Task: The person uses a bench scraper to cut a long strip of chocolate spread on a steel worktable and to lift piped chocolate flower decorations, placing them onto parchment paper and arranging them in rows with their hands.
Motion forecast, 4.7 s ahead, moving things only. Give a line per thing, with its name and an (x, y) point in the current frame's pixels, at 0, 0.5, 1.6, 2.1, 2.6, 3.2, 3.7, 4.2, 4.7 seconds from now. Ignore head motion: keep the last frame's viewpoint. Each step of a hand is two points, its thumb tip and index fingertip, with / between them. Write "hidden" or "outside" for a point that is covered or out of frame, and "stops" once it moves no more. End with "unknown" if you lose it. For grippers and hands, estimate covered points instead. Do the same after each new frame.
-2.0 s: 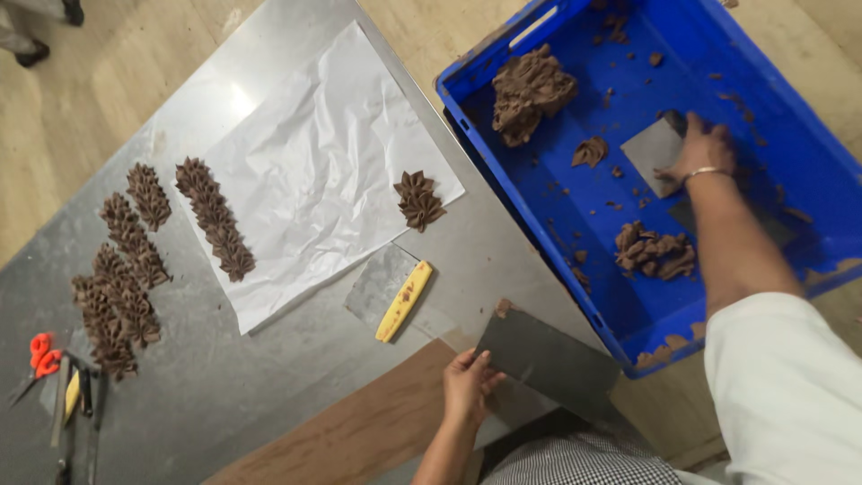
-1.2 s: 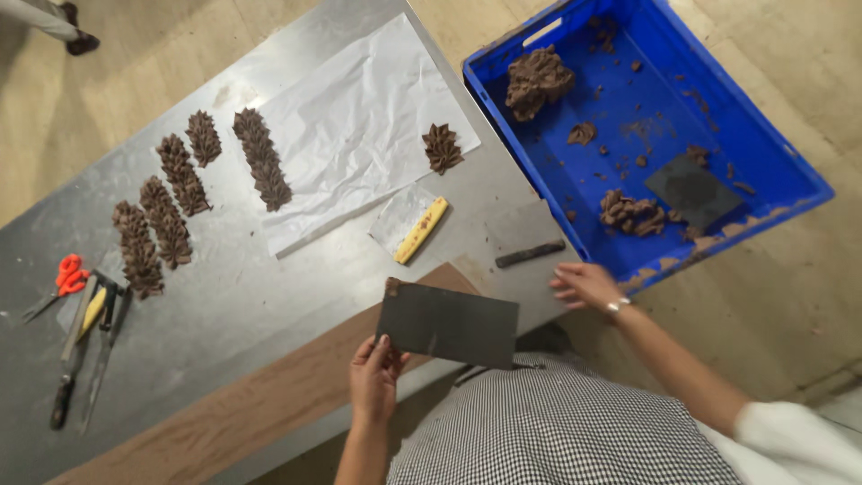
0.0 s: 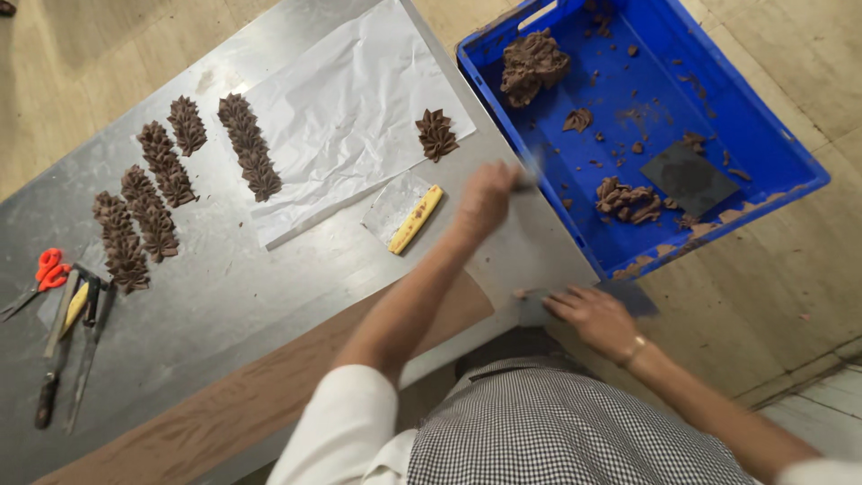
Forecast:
black-handled steel bench scraper: (519, 175) (491, 215) (516, 230) (491, 216) (504, 214) (500, 213) (485, 210) (419, 191) (494, 203)
dark rectangular metal scraper sheet: (589, 304) (593, 152) (559, 204) (525, 226) (527, 229) (616, 197) (541, 253) (588, 213) (556, 230)
left hand: (504, 187)/(517, 174) (472, 222)/(467, 218) (522, 259)/(507, 222) (525, 302)/(518, 269) (531, 307)/(526, 263) (531, 201)/(529, 198) (482, 228)/(482, 225) (421, 219)/(424, 216) (478, 216)/(475, 203)
right hand: (569, 319)/(547, 298) (581, 140)/(564, 116) (562, 204)/(543, 184) (503, 241)/(488, 222) (512, 243)/(500, 225) (604, 201)/(616, 190) (572, 240)/(558, 221) (568, 214)/(556, 197) (555, 146)/(545, 137)

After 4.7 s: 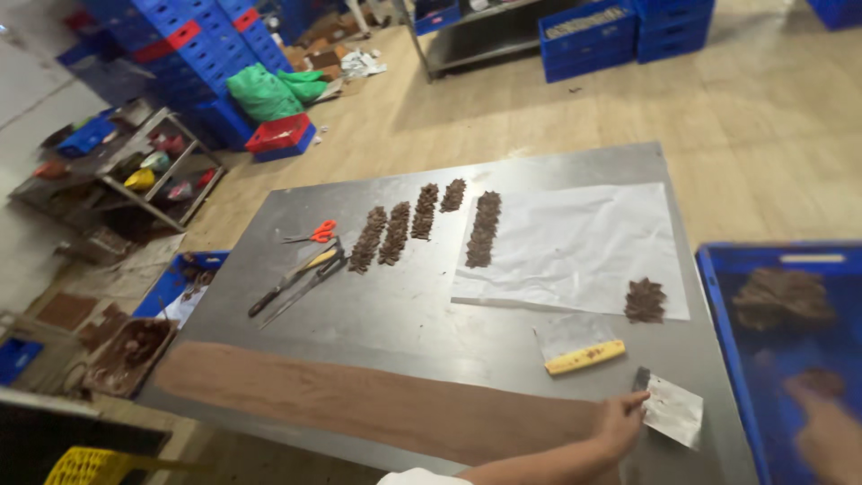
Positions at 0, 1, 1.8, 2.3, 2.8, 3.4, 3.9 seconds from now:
black-handled steel bench scraper: (668, 408) (655, 416) (649, 416) (532, 360) (548, 358) (470, 362) (449, 374)
dark rectangular metal scraper sheet: outside (646, 469) (753, 405) outside outside outside outside
left hand: (645, 407)/(649, 393) (643, 433)/(676, 457) (637, 440)/(642, 448) (528, 412)/(529, 383) (537, 409)/(541, 378) (463, 419)/(466, 382) (445, 431)/(446, 394)
right hand: (781, 399)/(771, 382) (656, 478)/(651, 448) (749, 389)/(754, 399) outside outside outside outside

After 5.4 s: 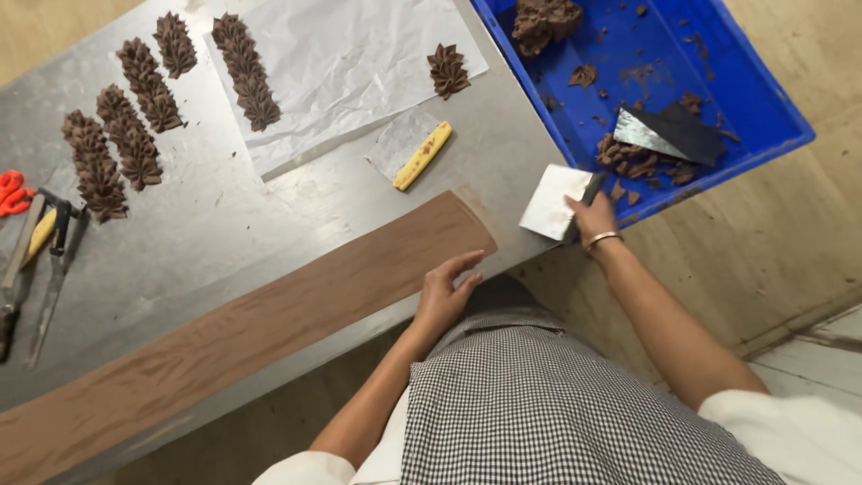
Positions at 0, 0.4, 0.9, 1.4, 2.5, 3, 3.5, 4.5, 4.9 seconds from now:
black-handled steel bench scraper: (562, 203) (540, 214) (537, 258) (526, 274) (516, 250) (507, 221) (489, 215) (524, 121) (524, 121)
yellow-handled bench scraper: (409, 148) (409, 148) (409, 148) (409, 148) (409, 148) (409, 148) (409, 148) (409, 145) (553, 225)
left hand: (478, 276)/(477, 252) (404, 288)/(401, 269) (498, 288)/(493, 254) (491, 296)/(494, 272) (485, 268)/(487, 248) (475, 248)/(476, 230) (462, 236)/(463, 218) (402, 333)/(369, 316) (503, 302)/(449, 260)
right hand: (565, 199)/(590, 178) (565, 237)/(538, 215) (517, 273)/(514, 247) (514, 290)/(505, 264) (506, 261)/(493, 240) (494, 237)/(483, 219) (478, 232)/(465, 212) (417, 172)/(407, 170) (554, 247)/(527, 232)

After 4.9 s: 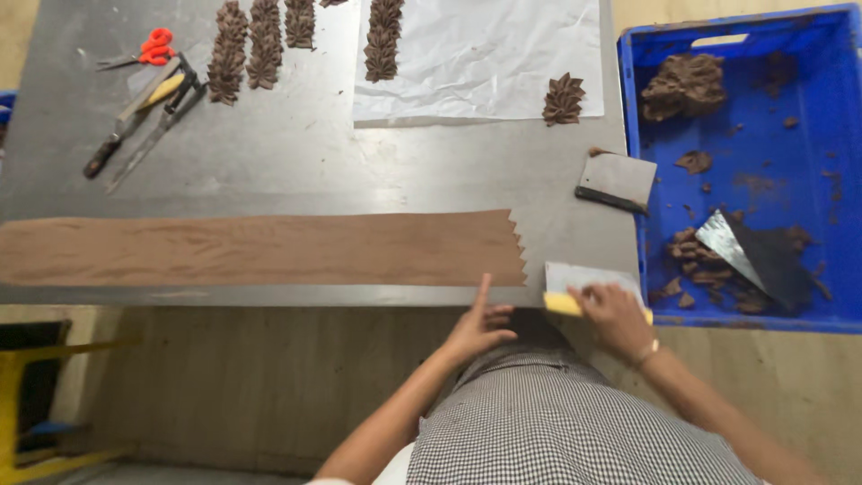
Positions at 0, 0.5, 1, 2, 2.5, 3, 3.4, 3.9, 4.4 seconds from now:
yellow-handled bench scraper: (594, 292) (553, 321) (555, 318) (519, 212) stops
chocolate flower decoration: hidden hidden hidden (482, 189) (484, 191) (470, 204) (476, 215) (490, 197) (498, 180)
left hand: (512, 337)/(482, 274) (522, 355)/(501, 283) (527, 361)/(500, 288) (496, 221)/(483, 190) (423, 307)/(402, 277) (436, 234)/(400, 223) (461, 228)/(446, 193) (473, 208)/(455, 180) (495, 201)/(464, 168)
right hand: (586, 311)/(566, 285) (553, 345)/(529, 309) (556, 344)/(534, 311) (504, 190)/(500, 148) (491, 194)/(495, 178) (477, 216)/(470, 191) (491, 228)/(484, 209) (499, 211)/(494, 201) (510, 200)/(501, 193)

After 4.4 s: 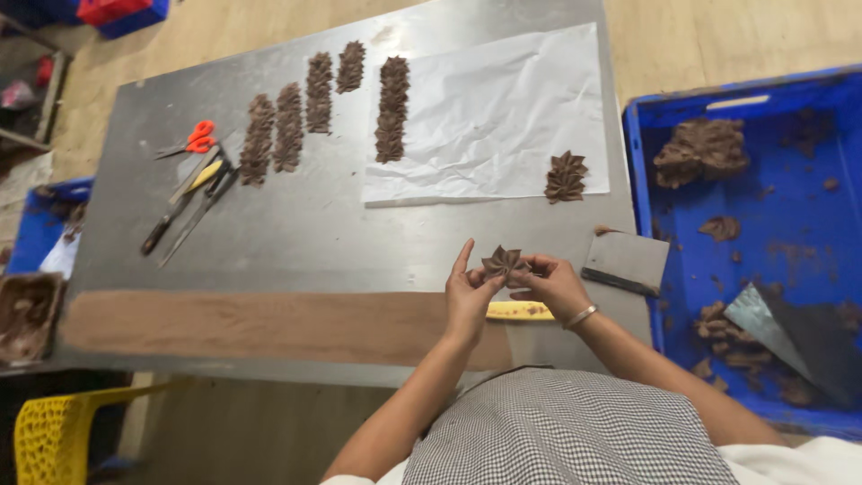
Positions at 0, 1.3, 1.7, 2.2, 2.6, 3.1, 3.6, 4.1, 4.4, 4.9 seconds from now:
black-handled steel bench scraper: (626, 263) (614, 277) (580, 321) (576, 349) (582, 350) (577, 345) (638, 346) (616, 356) (601, 348) (550, 396)
yellow-handled bench scraper: (525, 295) (480, 239) (477, 232) stops
dark rectangular metal scraper sheet: (788, 337) (788, 337) (809, 345) (799, 350) (658, 270) (686, 319) stops
chocolate flower decoration: (502, 261) (570, 196) stops
left hand: (501, 279)/(471, 243) (484, 263)/(498, 231) (523, 349)/(557, 335) (532, 379)/(560, 361) (538, 372)/(573, 346) (421, 369)/(423, 339) (410, 382)/(417, 353) (399, 389)/(409, 362) (456, 375)/(456, 367) (506, 401)/(522, 374)
right hand: (519, 274)/(511, 265) (637, 273)/(651, 250) (699, 331)/(710, 316) (752, 322)/(740, 307) (670, 289)/(668, 260) (554, 383)/(554, 354) (591, 364)/(622, 347) (601, 375)/(603, 332) (600, 360)/(585, 328) (538, 411)/(536, 376)

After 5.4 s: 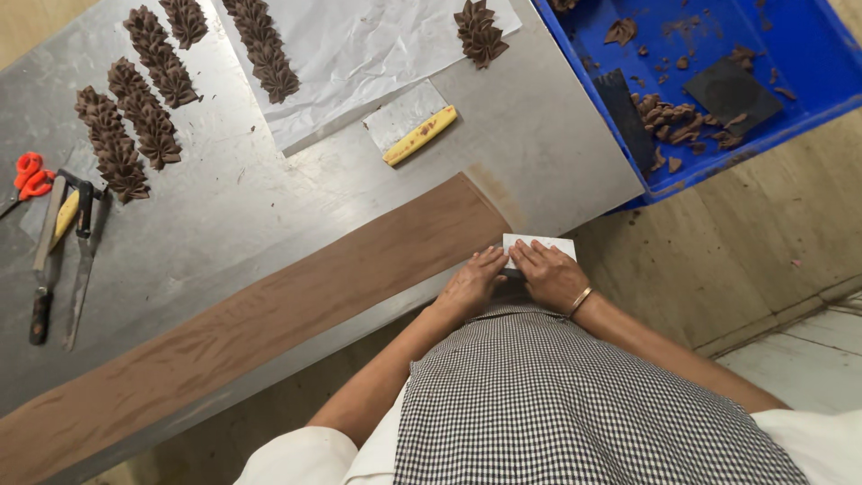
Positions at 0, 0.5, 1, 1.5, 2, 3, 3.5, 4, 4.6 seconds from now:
black-handled steel bench scraper: (539, 256) (536, 244) (529, 231) (517, 206) (503, 200) (561, 103) stops
yellow-handled bench scraper: (411, 123) (411, 123) (411, 123) (411, 123) (411, 123) (413, 125) (577, 240) (543, 251) (471, 164)
left hand: (501, 281)/(504, 254) (503, 268)/(503, 243) (497, 254)/(497, 229) (487, 237)/(485, 213) (473, 224)/(471, 200) (425, 320)/(383, 300) (551, 302)/(495, 247) (528, 299)/(478, 246) (459, 201)/(446, 193)
right hand: (528, 283)/(514, 249) (528, 265)/(512, 236) (524, 247)/(504, 223) (512, 231)/(492, 206) (498, 217)/(478, 195) (417, 139)/(402, 136) (582, 267)/(554, 244) (553, 272)/(521, 247) (474, 178)/(452, 167)

